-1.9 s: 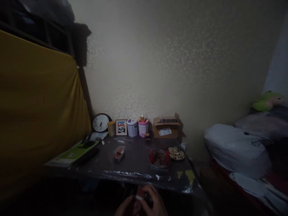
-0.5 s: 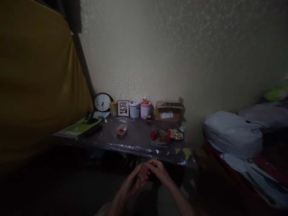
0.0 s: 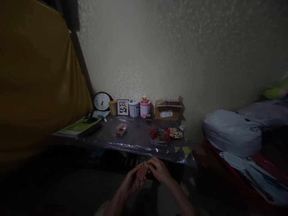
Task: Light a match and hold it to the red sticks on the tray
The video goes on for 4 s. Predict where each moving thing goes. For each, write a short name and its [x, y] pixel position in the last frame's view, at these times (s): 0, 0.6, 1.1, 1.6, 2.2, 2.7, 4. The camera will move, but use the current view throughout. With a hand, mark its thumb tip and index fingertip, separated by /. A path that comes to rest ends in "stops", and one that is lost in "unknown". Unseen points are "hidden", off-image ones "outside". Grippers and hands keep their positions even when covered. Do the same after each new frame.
right hand: [148, 165]/[146, 166] [148, 169]/[147, 171] [148, 169]/[147, 171] [148, 170]/[147, 172] [149, 171]/[147, 173] [151, 169]/[150, 170] [148, 167]/[146, 169]

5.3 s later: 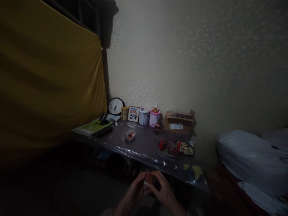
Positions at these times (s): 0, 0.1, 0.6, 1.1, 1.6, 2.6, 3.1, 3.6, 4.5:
small brown matchbox: [148, 179] [150, 178] [151, 177] [150, 177] [150, 178] [149, 179] [151, 169] [138, 179] [135, 184]
wooden match: hidden hidden hidden hidden hidden [155, 176] [157, 167] [175, 158] [175, 151]
left hand: [145, 175]/[148, 173] [144, 175]/[147, 170] [146, 179]/[148, 171] [145, 177]/[147, 171] [145, 177]/[147, 174] [146, 178]/[148, 175] [149, 168]/[151, 167] [137, 177]/[140, 175] [132, 187]/[136, 183]
right hand: [150, 184]/[149, 176] [151, 183]/[151, 175] [152, 182]/[151, 176] [154, 178]/[153, 174] [158, 173]/[156, 173] [157, 172]/[156, 173] [163, 170]/[159, 167] [180, 160]/[177, 160] [179, 154]/[177, 153]

